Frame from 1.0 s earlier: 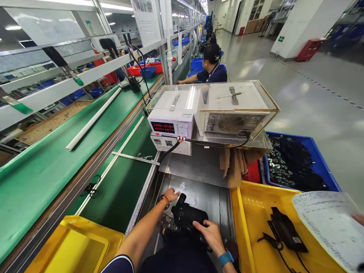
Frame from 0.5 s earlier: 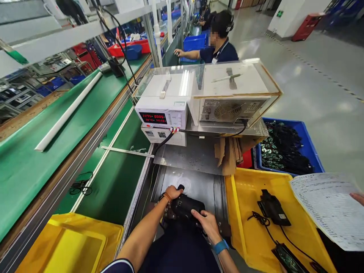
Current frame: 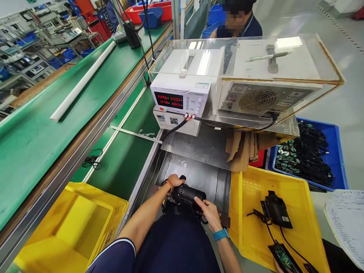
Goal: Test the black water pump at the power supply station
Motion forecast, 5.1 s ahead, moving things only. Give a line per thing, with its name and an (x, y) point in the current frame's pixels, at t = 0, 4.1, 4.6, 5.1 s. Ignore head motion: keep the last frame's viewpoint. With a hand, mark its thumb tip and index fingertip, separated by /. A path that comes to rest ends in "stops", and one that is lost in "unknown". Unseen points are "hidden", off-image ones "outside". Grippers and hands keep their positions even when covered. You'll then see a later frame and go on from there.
black water pump: (188, 196) hidden (192, 183) (191, 185)
left hand: (184, 181)/(176, 181) (200, 102)/(196, 102) stops

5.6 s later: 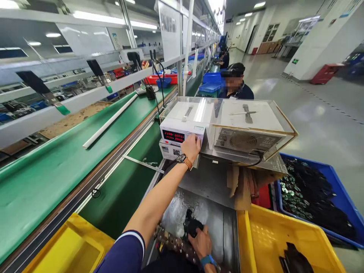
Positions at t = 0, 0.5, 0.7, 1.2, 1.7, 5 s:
left hand: (199, 138)/(197, 140) (198, 139)/(197, 140) (198, 139)/(197, 140) (198, 139)/(197, 140) (198, 139)/(197, 140) (152, 246)/(154, 250)

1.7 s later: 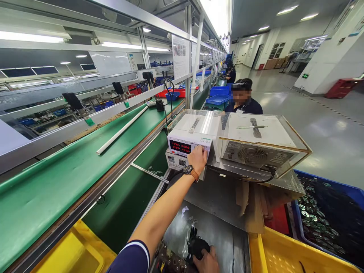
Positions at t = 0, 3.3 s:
left hand: (205, 151)/(203, 152) (152, 266)/(154, 272)

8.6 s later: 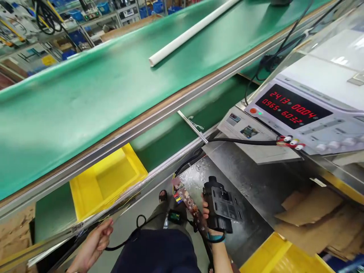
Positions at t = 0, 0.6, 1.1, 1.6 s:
black water pump: (220, 206) (226, 204) (230, 199) (236, 195)
black power cable: (138, 227) (129, 232) (122, 251) (115, 272)
left hand: (114, 216)/(109, 224) (109, 258)/(112, 255) unknown
right hand: (211, 199)/(199, 200) (213, 202)/(212, 189) (220, 200)/(213, 185) (225, 196)/(216, 181)

